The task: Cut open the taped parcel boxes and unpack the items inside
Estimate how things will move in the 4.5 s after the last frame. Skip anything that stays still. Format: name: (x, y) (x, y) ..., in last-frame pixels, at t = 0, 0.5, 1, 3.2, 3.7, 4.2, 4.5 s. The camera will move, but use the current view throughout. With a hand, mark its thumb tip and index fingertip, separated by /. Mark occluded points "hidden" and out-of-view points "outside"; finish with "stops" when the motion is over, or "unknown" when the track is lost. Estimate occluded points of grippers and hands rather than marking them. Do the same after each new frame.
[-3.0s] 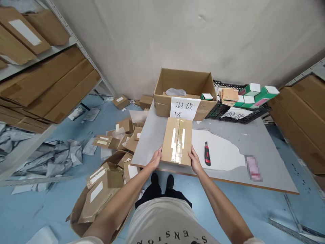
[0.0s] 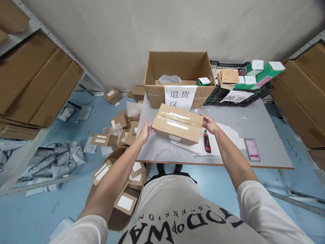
left hand: (144, 121)/(155, 122) (144, 128)/(153, 129) (148, 126)/(159, 127) unknown

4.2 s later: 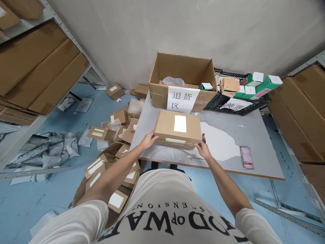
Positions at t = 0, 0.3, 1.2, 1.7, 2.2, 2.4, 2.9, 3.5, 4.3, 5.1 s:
left hand: (159, 137)/(159, 135) (158, 125)/(156, 129) (159, 123)/(159, 127) (157, 144)/(158, 141) (157, 136)/(156, 137) (156, 132)/(155, 134) (160, 124)/(157, 131) (159, 121)/(160, 127) (160, 139)/(159, 134) (161, 123)/(155, 129)
right hand: (194, 143)/(194, 143) (200, 133)/(201, 138) (196, 129)/(197, 135) (192, 151)/(193, 144) unknown

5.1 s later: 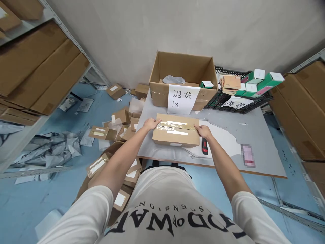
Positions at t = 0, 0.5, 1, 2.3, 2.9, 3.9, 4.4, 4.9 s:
red and black utility knife: (205, 145) (210, 141) (212, 140) (131, 116) (126, 115) (186, 109) (225, 120) (235, 124)
left hand: (162, 121)/(156, 127) (160, 122)/(156, 125) (167, 133)/(163, 124) (169, 143)/(167, 131) stops
right hand: (194, 125)/(197, 133) (204, 134)/(206, 134) (201, 147)/(206, 141) (171, 121)/(170, 117) (168, 126)/(167, 122) (192, 126)/(189, 126) (216, 134)/(212, 132) (223, 138)/(218, 133)

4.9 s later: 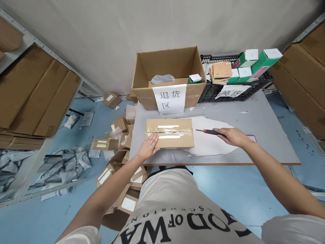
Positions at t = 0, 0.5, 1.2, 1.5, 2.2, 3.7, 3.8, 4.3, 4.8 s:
red and black utility knife: (210, 132) (202, 137) (202, 138) (201, 135) (202, 134) (206, 148) (207, 149) (210, 131) (191, 114)
left hand: (159, 149)/(158, 137) (163, 150)/(157, 131) (164, 148)/(157, 130) (165, 147)/(157, 130) (165, 147)/(157, 130) (165, 146)/(157, 130) (165, 146)/(157, 130) (162, 149)/(154, 137) unknown
right hand: (217, 136)/(212, 131) (204, 140)/(202, 135) (203, 141)/(201, 137) (202, 137)/(200, 133) (204, 138)/(202, 134) (208, 151)/(205, 146) (208, 152)/(206, 147) (210, 135)/(211, 131) (191, 115)/(192, 114)

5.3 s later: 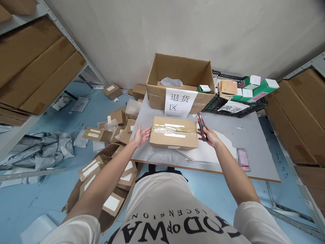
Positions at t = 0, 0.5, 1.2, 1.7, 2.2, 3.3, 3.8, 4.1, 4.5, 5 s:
red and black utility knife: (202, 127) (200, 141) (200, 141) (201, 140) (204, 132) hidden (193, 134) (194, 134) (191, 124) (179, 116)
left hand: (137, 124)/(153, 127) (144, 107)/(156, 116) (146, 110)/(157, 117) (145, 111)/(156, 117) (142, 116)/(153, 120) (146, 127)/(155, 130) (160, 117)/(171, 125) (162, 119)/(171, 125) (153, 130)/(166, 129) (159, 144)/(167, 139)
right hand: (202, 126)/(201, 127) (201, 142)/(201, 142) (201, 143)/(200, 143) (201, 141)/(201, 141) (203, 132)/(203, 133) unknown

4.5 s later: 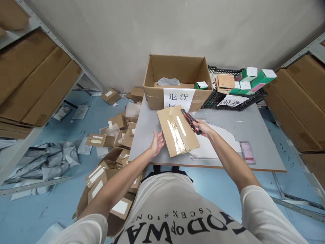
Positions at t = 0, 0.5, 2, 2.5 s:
red and black utility knife: (191, 121) (178, 115) (207, 136) (207, 135)
left hand: (154, 131)/(166, 129) (161, 144)/(168, 139) (170, 135)/(160, 117) (169, 136)/(161, 119)
right hand: (191, 123)/(189, 121) (178, 115)/(176, 114) (208, 136)/(206, 130) (208, 135)/(205, 129)

